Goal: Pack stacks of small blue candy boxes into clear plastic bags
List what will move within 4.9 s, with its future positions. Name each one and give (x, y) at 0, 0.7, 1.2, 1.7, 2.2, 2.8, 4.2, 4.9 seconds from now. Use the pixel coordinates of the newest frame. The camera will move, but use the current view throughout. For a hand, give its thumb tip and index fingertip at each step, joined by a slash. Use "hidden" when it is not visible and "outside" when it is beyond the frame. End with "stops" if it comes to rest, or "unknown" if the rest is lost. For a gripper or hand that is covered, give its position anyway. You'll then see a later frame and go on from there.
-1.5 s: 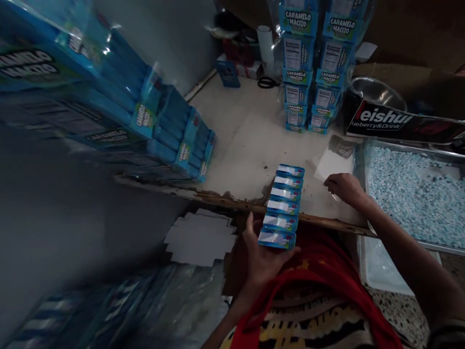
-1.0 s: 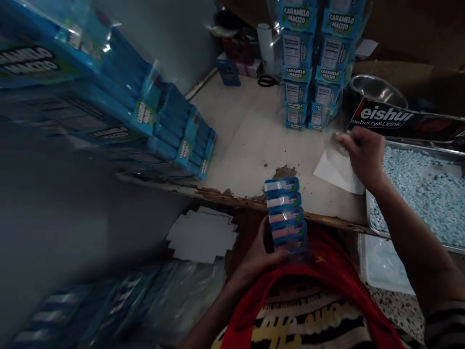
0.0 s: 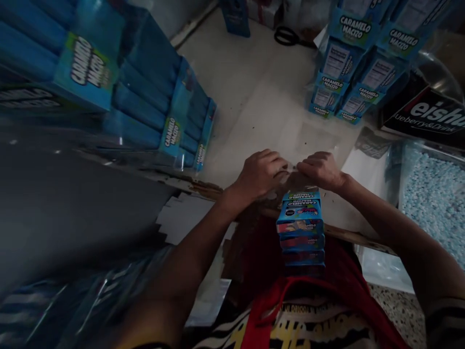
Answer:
stack of blue candy boxes: (302, 229) (302, 229) (302, 229) (302, 229) (302, 229) (302, 229) (315, 234) (316, 203)
clear plastic bag: (309, 155) (299, 163) (298, 178) (312, 174) (322, 155) (296, 150) (319, 225) (318, 203)
left hand: (287, 168)/(283, 168) (280, 186)/(280, 185) (273, 209)/(276, 207) (282, 206)/(284, 211) (278, 213)/(283, 216) (280, 209)/(278, 210) unknown
right hand: (295, 170)/(303, 175) (318, 188)/(316, 186) (326, 203)/(321, 207) (340, 215)/(337, 224) (334, 230)/(334, 235) (333, 216)/(334, 214) (339, 287)/(342, 266) (323, 251)/(328, 227)

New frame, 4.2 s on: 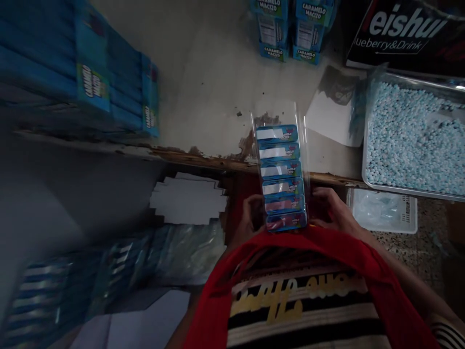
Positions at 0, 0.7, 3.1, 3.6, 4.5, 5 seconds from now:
stack of blue candy boxes: (281, 177) (279, 148) hidden hidden (185, 238) (59, 294)
clear plastic bag: (280, 165) (279, 147) hidden hidden (197, 227) (77, 281)
right hand: (310, 218)/(311, 202) (294, 194)/(295, 170) unknown

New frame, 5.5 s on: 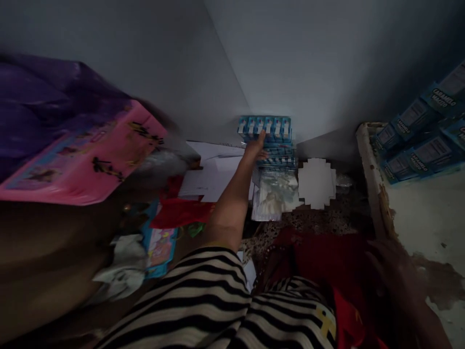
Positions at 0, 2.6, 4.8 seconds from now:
stack of blue candy boxes: (264, 128) hidden (438, 57)
clear plastic bag: (264, 128) hidden (438, 57)
left hand: (263, 129)/(265, 142) outside unknown
right hand: (368, 252)/(367, 243) outside outside

